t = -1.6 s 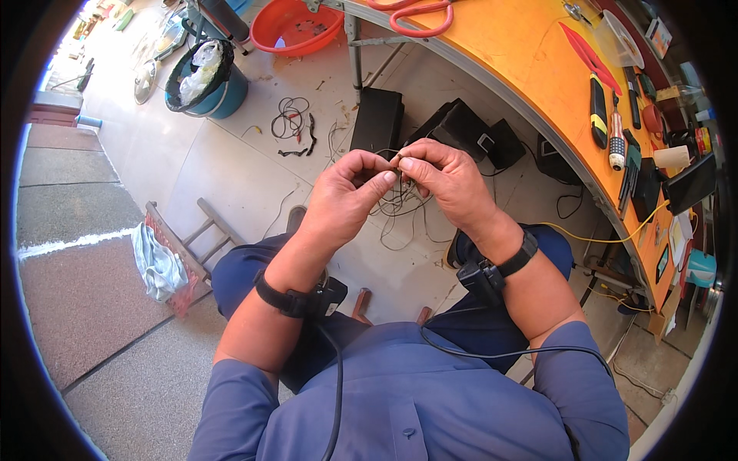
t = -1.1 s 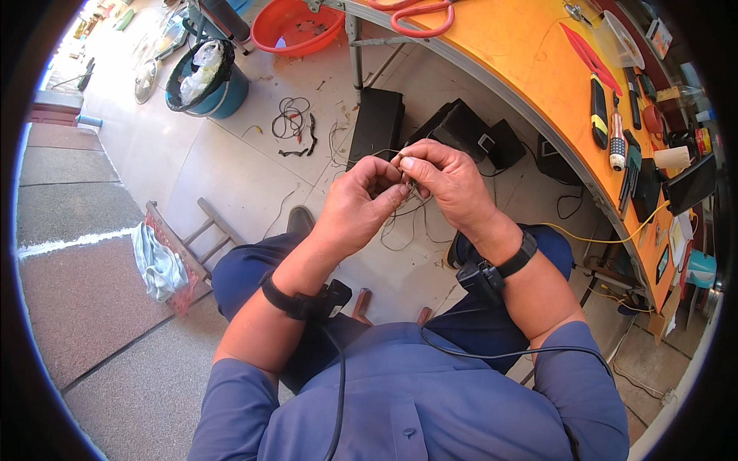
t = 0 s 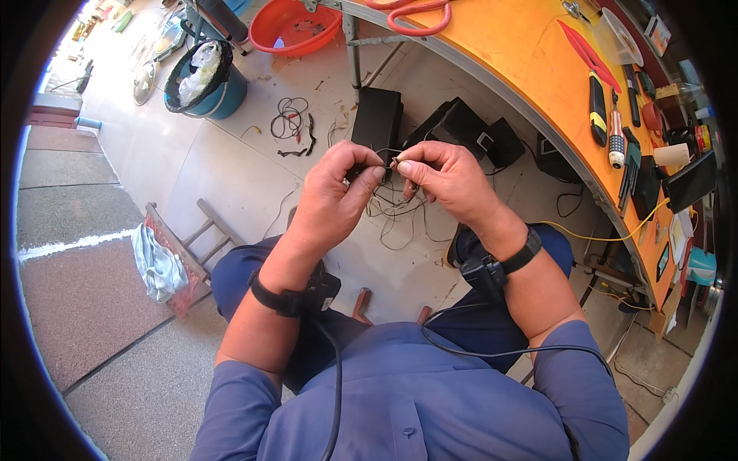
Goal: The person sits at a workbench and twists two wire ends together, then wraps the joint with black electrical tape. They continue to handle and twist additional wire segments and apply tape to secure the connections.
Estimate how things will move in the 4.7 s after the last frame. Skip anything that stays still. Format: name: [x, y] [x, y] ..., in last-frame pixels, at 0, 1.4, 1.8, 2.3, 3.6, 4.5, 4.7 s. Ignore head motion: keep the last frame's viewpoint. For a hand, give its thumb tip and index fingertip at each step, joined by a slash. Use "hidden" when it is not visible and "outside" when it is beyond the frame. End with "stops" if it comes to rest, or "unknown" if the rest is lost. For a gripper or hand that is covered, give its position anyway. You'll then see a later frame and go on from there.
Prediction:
thin dark wires: [392, 184] [391, 184] [393, 186] [399, 192] [399, 196] [405, 197] [405, 192]
left hand: [378, 172]/[374, 166] [380, 172]/[375, 167] [384, 175]/[379, 173] [391, 177]/[390, 176] [391, 173]/[389, 171] [398, 179]/[397, 177] [399, 178]/[399, 178]

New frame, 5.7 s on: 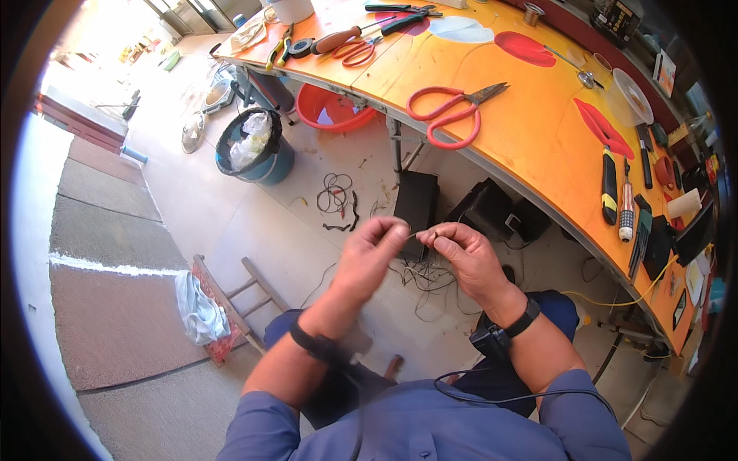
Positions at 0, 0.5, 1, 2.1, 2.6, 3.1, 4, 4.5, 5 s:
thin dark wires: [424, 256] [436, 240] [436, 231] [422, 253] [420, 264] [425, 273] [425, 273] [409, 287] [371, 324]
roll of black electrical tape: [301, 48] [301, 48] [302, 47] [380, 227] [393, 231] [401, 244] [399, 248] [375, 261] [318, 292]
left hand: [402, 225]/[403, 225] [296, 72]/[291, 69] [300, 52]/[292, 49] [376, 226]/[380, 226] [394, 240]/[386, 219] [408, 256]/[393, 221] [409, 261]/[398, 223] [388, 274]/[379, 226] [322, 314]/[322, 238]
right hand: [435, 240]/[428, 240] [446, 227]/[440, 230] [445, 227]/[439, 231] [429, 223]/[420, 223] [423, 233]/[415, 225] [421, 241]/[410, 220] [421, 237]/[412, 229] [403, 253]/[392, 241] [340, 286]/[327, 271]

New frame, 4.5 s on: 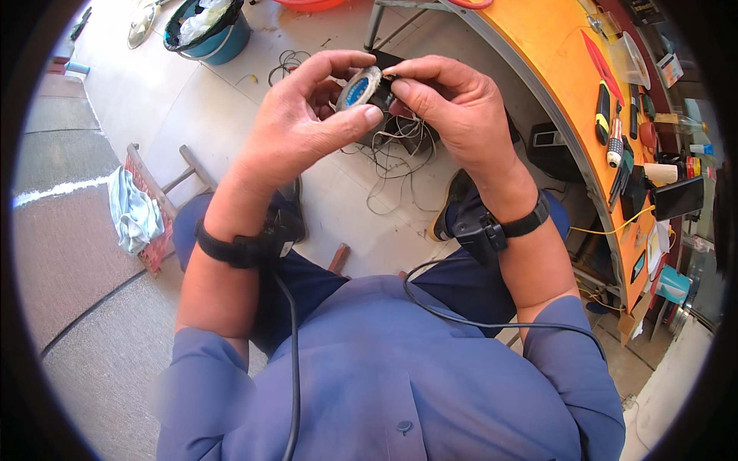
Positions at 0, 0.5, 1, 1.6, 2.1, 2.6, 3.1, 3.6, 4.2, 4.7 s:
thin dark wires: [400, 133] [362, 160] [364, 164] [361, 190] [376, 172] [361, 118] [338, 99] stops
roll of black electrical tape: [363, 90] [289, 101] [293, 119] [302, 139] [308, 106] [211, 126] [210, 101] [214, 88] [220, 73] [243, 70]
left hand: [376, 112]/[366, 61] [291, 136]/[298, 51] [295, 159]/[305, 54] [317, 181]/[322, 62] [205, 83]/[306, 49] [357, 135]/[365, 108] [325, 110]/[322, 99] [319, 112]/[318, 103] [323, 124]/[324, 116] [319, 131]/[320, 122]
right hand: [400, 87]/[386, 73] [327, 89]/[309, 70] [334, 92]/[316, 74] [354, 118]/[329, 98] [377, 77]/[355, 55] [285, 30]/[246, 9] outside outside outside outside

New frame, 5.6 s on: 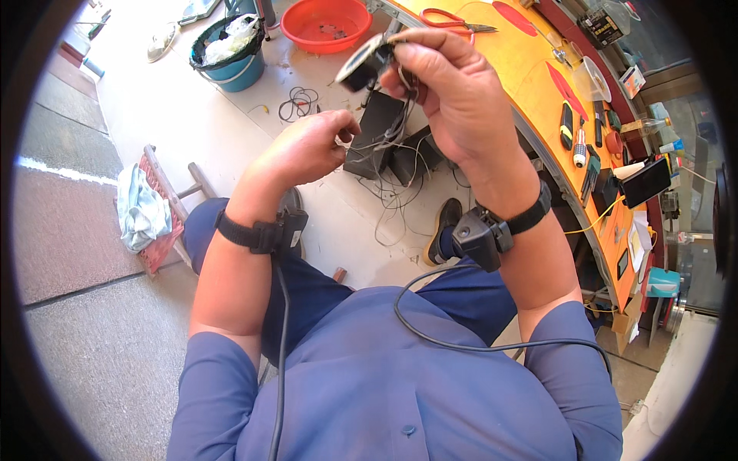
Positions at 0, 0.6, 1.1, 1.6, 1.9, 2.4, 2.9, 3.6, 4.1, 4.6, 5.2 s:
thin dark wires: [399, 124] [408, 147] [414, 150] [410, 154] [408, 155] [411, 154] [415, 159] [411, 162] stops
roll of black electrical tape: [366, 63] [386, 123] [390, 136] [393, 141] [393, 141] [393, 138] [396, 143] [383, 145] [382, 145] [384, 143] [392, 136]
left hand: [340, 147]/[350, 133] [397, 138]/[389, 103] [396, 149]/[391, 121] [402, 141]/[397, 124] [400, 134]/[397, 127] [399, 131]/[395, 126] [403, 145]/[400, 132] [402, 165]/[377, 119] [397, 165]/[379, 122] [395, 158]/[378, 147] [391, 130]/[392, 138]
right hand: [407, 50]/[395, 41] [410, 111]/[404, 103] [412, 122]/[412, 114] [411, 131]/[412, 117] [412, 133]/[414, 121] [415, 136]/[414, 123] [415, 134]/[412, 131] [411, 140]/[405, 135] [411, 143]/[407, 138] [406, 134]/[406, 134] [407, 135]/[400, 129]

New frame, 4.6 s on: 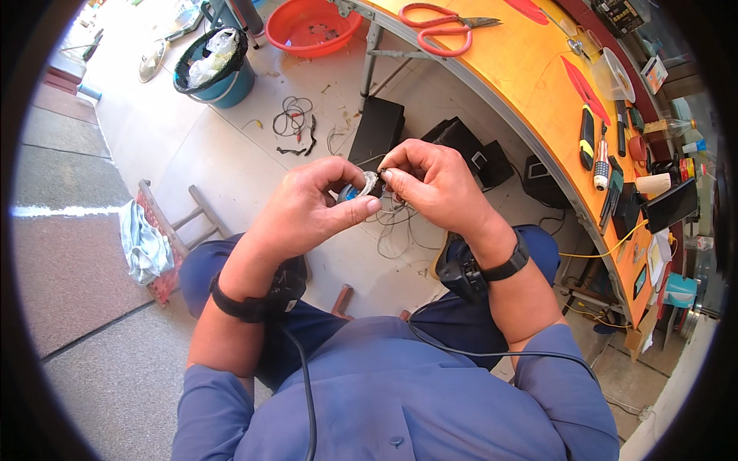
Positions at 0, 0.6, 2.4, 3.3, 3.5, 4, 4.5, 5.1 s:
thin dark wires: [392, 207] [389, 205] [387, 207] [392, 209] [390, 209] [383, 193] [358, 193] [378, 195]
roll of black electrical tape: [361, 189] [367, 184] [355, 173] [357, 189] [358, 186] [363, 179] [374, 188] [389, 150]
left hand: [374, 208]/[356, 192] [363, 182]/[369, 183] [368, 190]/[355, 161] [381, 207]/[366, 164] [380, 205]/[364, 166] [371, 184]/[360, 163] [349, 162]/[356, 159] [357, 173]/[353, 168]
right hand: [387, 176]/[388, 173] [389, 174]/[381, 168] [383, 168]/[386, 162] [387, 169]/[383, 157] [391, 170]/[385, 157] [363, 201]/[371, 158] [368, 224]/[374, 161] [413, 137]/[388, 131]

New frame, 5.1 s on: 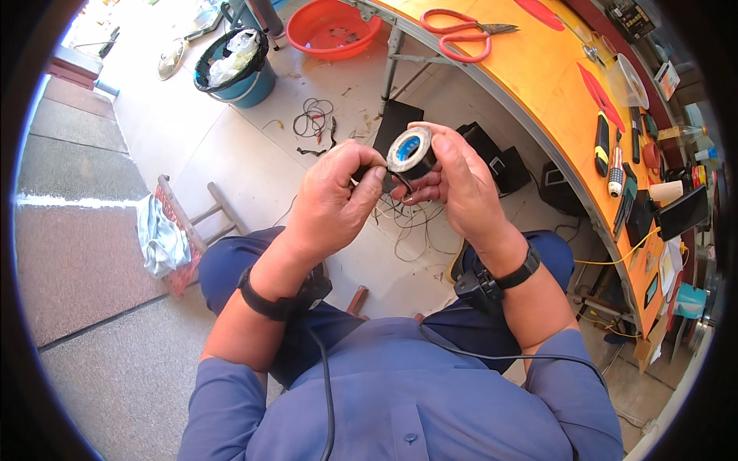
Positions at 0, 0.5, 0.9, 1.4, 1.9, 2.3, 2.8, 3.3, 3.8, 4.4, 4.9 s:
thin dark wires: [400, 196] [404, 203] [401, 205] [414, 210] [417, 210] [411, 208] [398, 202] [401, 218] [397, 215] [399, 212] [401, 200]
roll of black electrical tape: [412, 152] [399, 148] [394, 164] [387, 184] [384, 190] [383, 185] [373, 203] [403, 183] [412, 174] [412, 168] [400, 153]
left hand: [380, 174]/[376, 168] [381, 174]/[373, 171] [383, 178]/[380, 175] [403, 201]/[399, 160] [400, 205]/[391, 168] [396, 195]/[385, 172] [384, 162]/[379, 175] [380, 166]/[386, 179] [386, 174]/[390, 172] [384, 174]/[389, 177] [380, 168]/[375, 172]
right hand: [435, 140]/[410, 133] [399, 172]/[418, 138] [399, 182]/[398, 170] [405, 178]/[408, 174] [403, 176]/[400, 174] [404, 176]/[397, 167] [386, 220]/[392, 173] [411, 202]/[400, 171] [431, 175]/[399, 173] [440, 157]/[403, 165] [416, 153]/[411, 148]

